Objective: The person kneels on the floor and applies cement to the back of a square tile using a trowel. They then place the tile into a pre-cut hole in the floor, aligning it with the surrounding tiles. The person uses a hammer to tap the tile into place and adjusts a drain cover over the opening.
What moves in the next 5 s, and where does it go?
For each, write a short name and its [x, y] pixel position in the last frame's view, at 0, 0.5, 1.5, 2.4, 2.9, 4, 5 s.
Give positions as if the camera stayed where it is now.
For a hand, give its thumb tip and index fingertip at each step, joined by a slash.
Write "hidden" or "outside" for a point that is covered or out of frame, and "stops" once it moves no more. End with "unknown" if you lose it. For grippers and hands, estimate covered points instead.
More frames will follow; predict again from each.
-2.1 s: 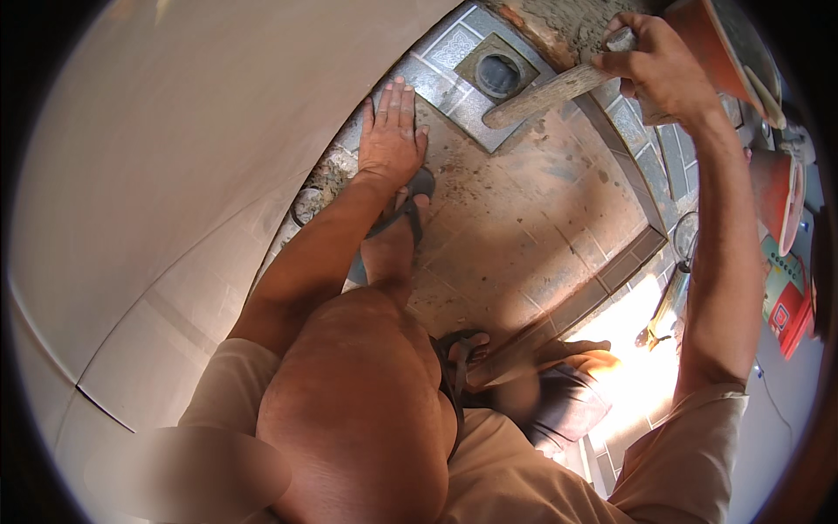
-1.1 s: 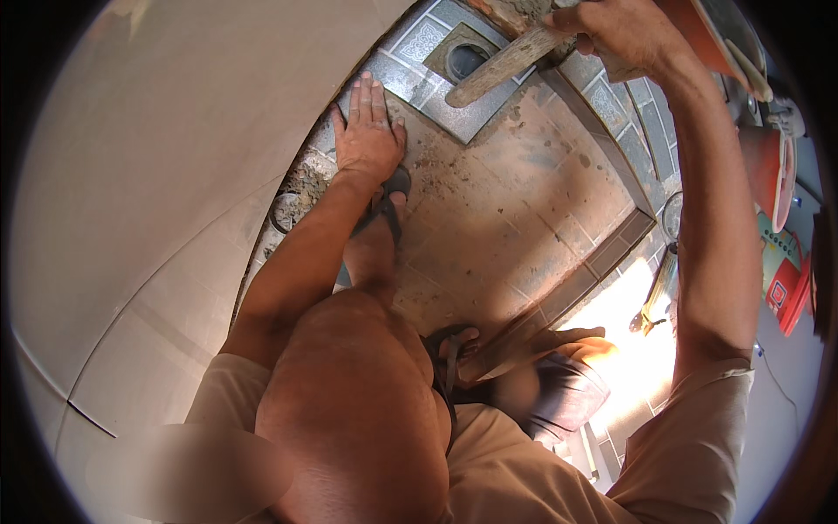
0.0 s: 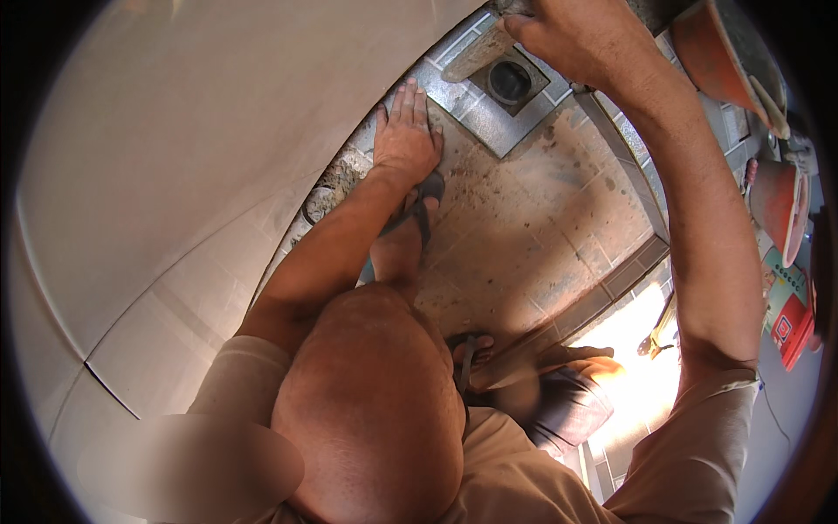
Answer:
wooden-handled hammer: [495, 42] [558, 88] [570, 95] [527, 5] [617, 67] [601, 88] [496, 45]
left hand: [437, 126]/[418, 88] [466, 120]/[451, 77] [464, 122]/[466, 82] [462, 119]/[458, 68] unknown
right hand: [540, 16]/[527, 10] [591, 76]/[590, 60] [598, 81]/[605, 65] outside [657, 64]/[648, 43] [640, 88]/[639, 71] [537, 22]/[531, 16]

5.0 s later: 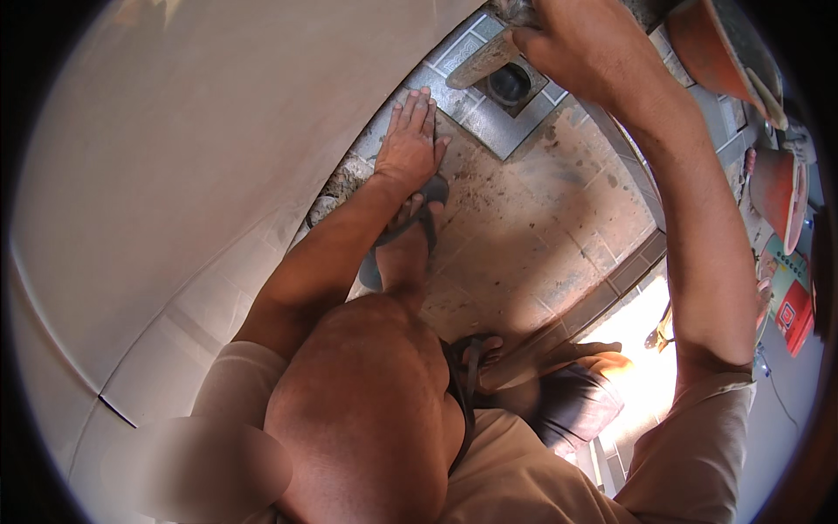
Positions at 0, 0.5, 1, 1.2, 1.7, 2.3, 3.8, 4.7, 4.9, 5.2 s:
wooden-handled hammer: [498, 51] [500, 25] [495, 34] [485, 38] [595, 102] [579, 251] [532, 104] [527, 113] [521, 115] [551, 168]
left hand: [447, 138]/[430, 99] [445, 141]/[428, 100] [446, 141]/[430, 100] [445, 141]/[429, 100] [465, 119]/[465, 80] [513, 141]/[540, 120] unknown
right hand: [539, 26]/[531, 20] [554, 3]/outside [548, 14]/[537, 11] [541, 17]/[527, 15] [634, 126]/[643, 112] [581, 301]/[605, 286] [551, 151]/[567, 142] [551, 160]/[564, 154] [547, 158]/[559, 152] [568, 224]/[584, 219]

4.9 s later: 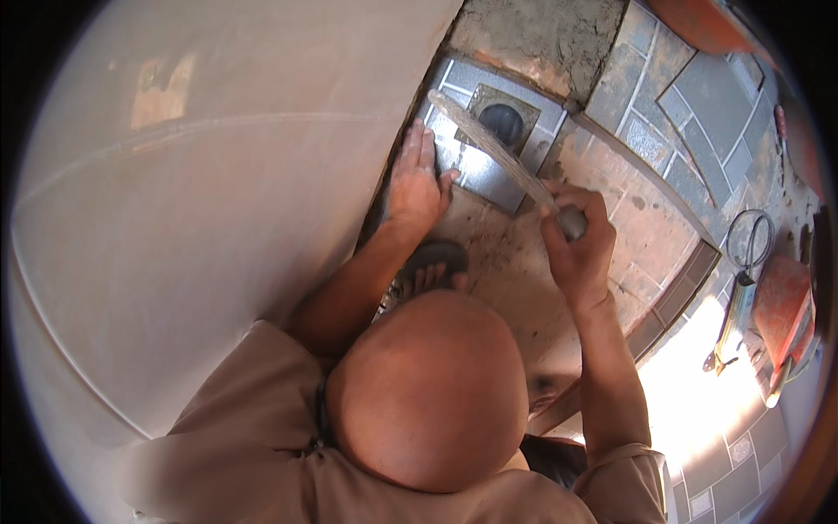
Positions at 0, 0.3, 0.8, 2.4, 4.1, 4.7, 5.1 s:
wooden-handled hammer: [511, 165] [551, 220] [533, 272] [592, 229] [610, 242] [577, 285] [577, 285]
left hand: [450, 169]/[426, 129] [448, 200]/[437, 161] [435, 198]/[434, 163] [458, 179]/[490, 155] [422, 270]/[429, 253] [428, 342]/[438, 320] [428, 343]/[438, 323]
right hand: [549, 205]/[560, 196] [580, 276]/[594, 269] [549, 320]/[564, 315] [630, 271]/[638, 267] [569, 256]/[569, 229] [538, 152]/[526, 139] [508, 113]/[515, 91]

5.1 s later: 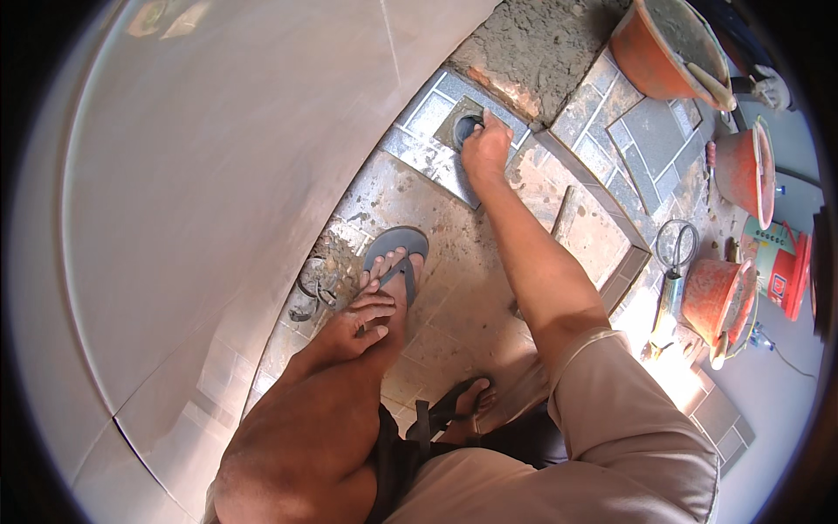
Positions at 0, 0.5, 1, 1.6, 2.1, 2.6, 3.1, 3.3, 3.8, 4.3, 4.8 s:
right hand: [479, 127]/[487, 111] [468, 122]/[466, 103] [463, 134]/[447, 122] [455, 135]/[443, 131] [452, 139]/[441, 134] [459, 136]/[444, 131] [440, 132]/[440, 130] [456, 138]/[458, 137] [421, 143]/[434, 137] [436, 144]/[444, 132] [448, 139]/[444, 135]

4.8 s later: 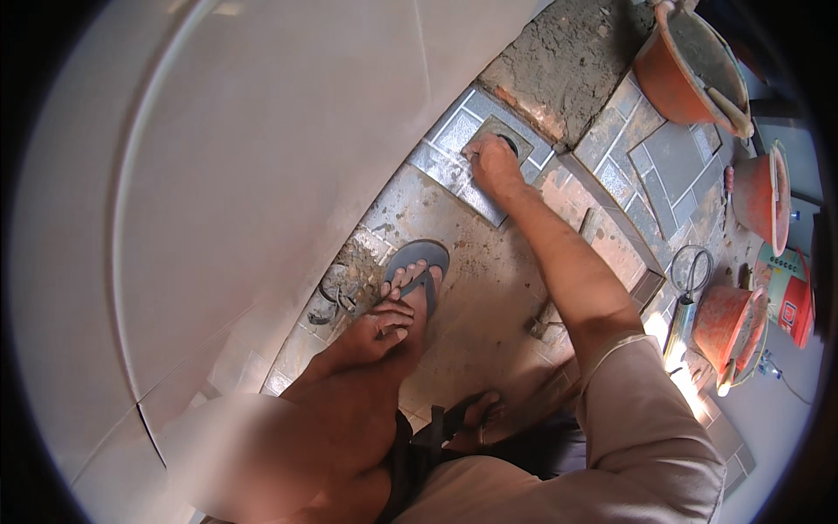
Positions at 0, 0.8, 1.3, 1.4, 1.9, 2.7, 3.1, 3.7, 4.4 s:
right hand: [473, 156]/[468, 152] [504, 177]/[503, 177] [510, 180]/[502, 174] [505, 169]/[504, 162] [568, 107]/[559, 97] [499, 167]/[487, 144] [494, 144]/[487, 123] [514, 147]/[502, 128] [527, 177]/[515, 165]

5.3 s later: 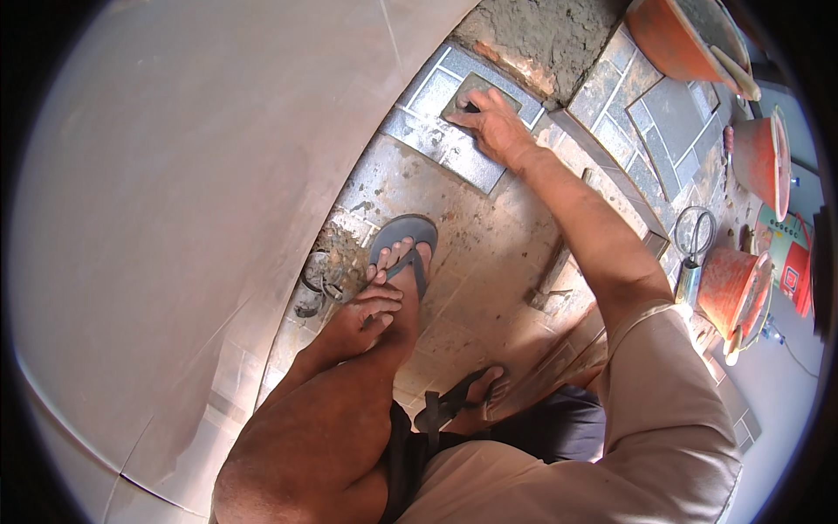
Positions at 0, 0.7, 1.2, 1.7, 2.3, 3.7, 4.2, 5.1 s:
blue square drain cover with round grate: hidden hidden hidden hidden [602, 428] [595, 213] [521, 185] [483, 111]
left hand: [387, 319]/[398, 311] [387, 318]/[396, 311] [385, 317]/[396, 311] [374, 295]/[372, 294] [381, 174]/[379, 179] [581, 202]/[582, 192] [501, 187]/[496, 184] [450, 127]/[449, 97]
right hand: [483, 132]/[450, 117] [488, 134]/[465, 124] [618, 44]/[624, 35] [571, 173]/[568, 177] [637, 402]/[636, 400] [639, 235]/[604, 220] [532, 204]/[546, 184] [500, 142]/[509, 133]

